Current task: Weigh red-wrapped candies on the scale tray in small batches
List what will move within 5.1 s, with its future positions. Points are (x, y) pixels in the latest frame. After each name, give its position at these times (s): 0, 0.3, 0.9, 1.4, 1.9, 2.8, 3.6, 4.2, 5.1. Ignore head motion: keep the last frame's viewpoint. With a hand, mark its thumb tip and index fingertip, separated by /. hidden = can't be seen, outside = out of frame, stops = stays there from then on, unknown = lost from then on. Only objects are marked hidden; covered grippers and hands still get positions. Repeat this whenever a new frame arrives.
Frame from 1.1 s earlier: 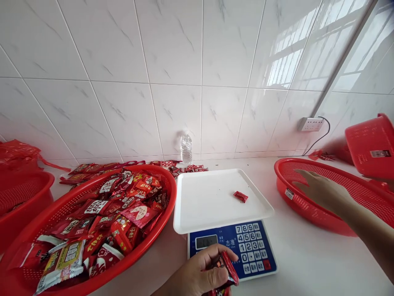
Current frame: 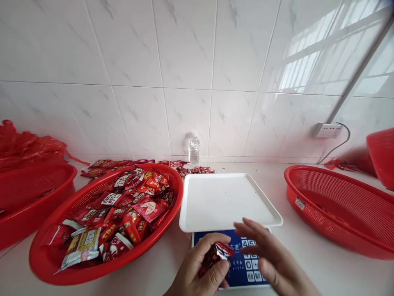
bunch of red and black candies: (215, 258) (224, 265) (235, 203) (231, 195) stops
flat square red packet: hidden hidden hidden hidden hidden hidden hidden (192, 192) (221, 203)
small red printed candy packets: hidden hidden hidden hidden hidden hidden (161, 193) (205, 182) (218, 188)
left hand: (227, 261)/(230, 243) (229, 274)/(233, 247) (239, 285)/(230, 221) (169, 222)/(173, 208) (172, 207)/(176, 199) (170, 206)/(176, 199) (161, 198)/(166, 192) (205, 186)/(203, 177) (212, 197)/(213, 188)
right hand: (259, 252)/(244, 219) (235, 264)/(212, 237) (233, 213)/(228, 197) (228, 204)/(221, 184) (247, 200)/(246, 168) (249, 208)/(242, 178) (242, 211)/(230, 185) (231, 222)/(216, 204) (234, 201)/(224, 190)

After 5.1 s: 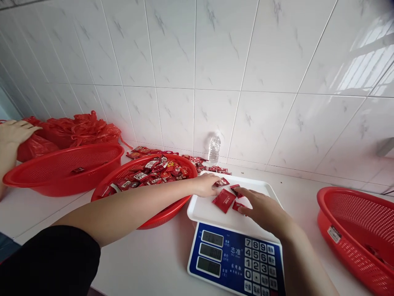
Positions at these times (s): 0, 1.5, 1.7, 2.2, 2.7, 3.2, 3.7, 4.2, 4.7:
small red printed candy packets: (222, 183) (230, 185) stops
dark red packet with white logo: hidden hidden hidden (177, 184) (191, 168) (227, 189) (231, 188) (228, 188) (225, 189)
left hand: (221, 194)/(224, 187) (213, 188)/(217, 181) (221, 194)/(227, 188) (176, 191)/(180, 186) (193, 172)/(197, 172) (235, 187)/(236, 179) (237, 194)/(237, 193) (248, 213)/(245, 188) (225, 193)/(230, 187)
right hand: (242, 204)/(233, 191) (246, 198)/(238, 184) (246, 199)/(238, 185) (245, 200)/(237, 185) (251, 196)/(245, 181) stops

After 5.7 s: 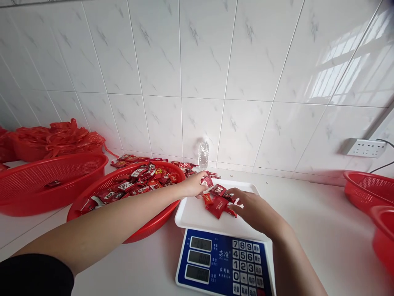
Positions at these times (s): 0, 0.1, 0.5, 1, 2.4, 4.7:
small red printed candy packets: (217, 191) (217, 191) (217, 191) (217, 191) (209, 188) hidden
dark red packet with white logo: (207, 182) (206, 181) (203, 177) (196, 210) (186, 212) (209, 230)
left hand: (209, 189)/(211, 181) (209, 187)/(210, 180) (206, 183)/(207, 178) (197, 207)/(199, 204) (179, 209)/(183, 205) (193, 240)/(194, 217)
right hand: (233, 204)/(225, 198) (233, 200)/(225, 194) (235, 201)/(226, 192) (242, 191)/(239, 193) (208, 193)/(210, 190) (237, 231)/(233, 215)

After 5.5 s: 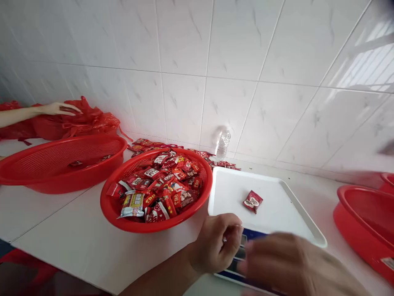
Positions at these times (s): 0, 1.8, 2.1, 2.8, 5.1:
small orange-red candy: hidden hidden hidden (216, 162) (255, 200)
left hand: (239, 234)/(244, 228) (186, 182)/(188, 163) (183, 178)/(190, 165) (211, 163)/(211, 159) (194, 171)/(197, 169)
right hand: (263, 283)/(248, 260) (295, 210)/(319, 191) unknown

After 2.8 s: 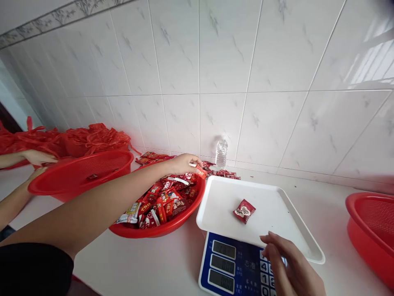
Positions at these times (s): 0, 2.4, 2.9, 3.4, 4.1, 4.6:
small orange-red candy: (201, 172) (235, 209) stops
left hand: (201, 173)/(203, 169) (190, 181)/(193, 179) (194, 186)/(198, 183) (197, 183)/(194, 183) (226, 200)/(235, 203) (258, 228)/(253, 203)

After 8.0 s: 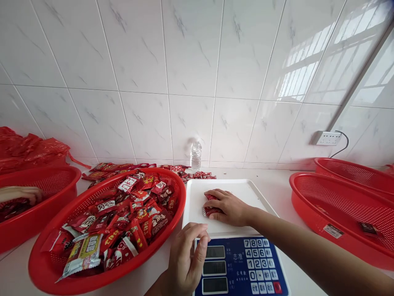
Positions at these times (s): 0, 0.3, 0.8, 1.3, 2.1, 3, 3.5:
dark red packet with white logo: hidden hidden hidden hidden (229, 181) (220, 208) hidden
small orange-red candy: (223, 213) (223, 213) (226, 210) (227, 211) (229, 212) (228, 226) hidden
red packet with white label: (211, 198) hidden hidden hidden (230, 177) hidden hidden
narrow dark red candy: (209, 210) (214, 191) (223, 199) (218, 207) (224, 187) hidden hidden
left hand: (203, 241)/(209, 228) (204, 240)/(211, 230) (204, 241)/(212, 231) (205, 242)/(213, 233) (206, 241)/(216, 234) (209, 243)/(218, 238) (214, 247)/(222, 242)
right hand: (210, 217)/(204, 210) (215, 192)/(213, 192) (222, 202)/(216, 195) (215, 215)/(209, 203) (224, 180)/(223, 179) (217, 210)/(216, 205) (217, 211)/(214, 206)

